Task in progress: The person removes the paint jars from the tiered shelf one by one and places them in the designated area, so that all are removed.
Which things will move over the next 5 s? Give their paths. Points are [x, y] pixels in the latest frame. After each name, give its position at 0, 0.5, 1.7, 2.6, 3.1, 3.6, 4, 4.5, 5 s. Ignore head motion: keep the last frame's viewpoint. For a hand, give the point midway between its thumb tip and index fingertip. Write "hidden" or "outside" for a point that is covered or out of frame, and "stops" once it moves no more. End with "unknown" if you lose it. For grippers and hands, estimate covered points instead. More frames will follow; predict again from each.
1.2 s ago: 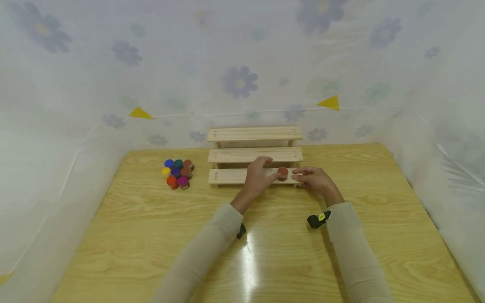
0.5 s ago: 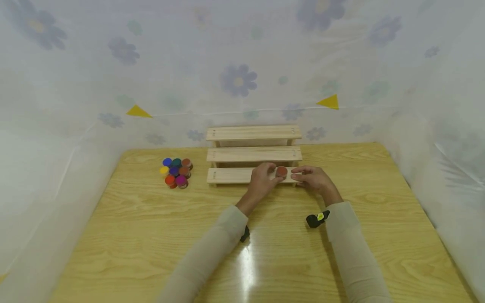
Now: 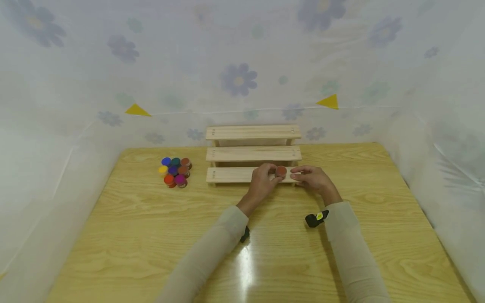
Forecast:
small paint jar with reddish-brown lid: [281, 173] [281, 173] [261, 167] [239, 162] [222, 162] [207, 161] [190, 165] [176, 166] [163, 170]
left hand: [283, 174] [283, 175] [264, 169] [241, 164] [224, 164] [209, 163] [193, 166] [178, 168] [164, 172]

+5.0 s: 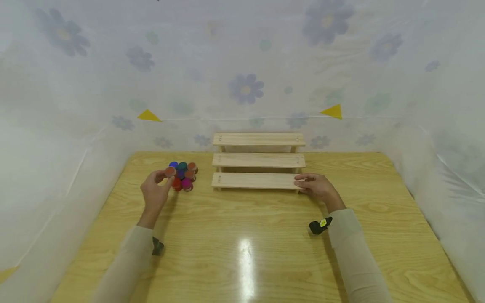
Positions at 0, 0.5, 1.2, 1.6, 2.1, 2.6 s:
small paint jar with reddish-brown lid: [171, 173] [163, 179] [165, 182] stops
left hand: [171, 174] [164, 180] [165, 183] stops

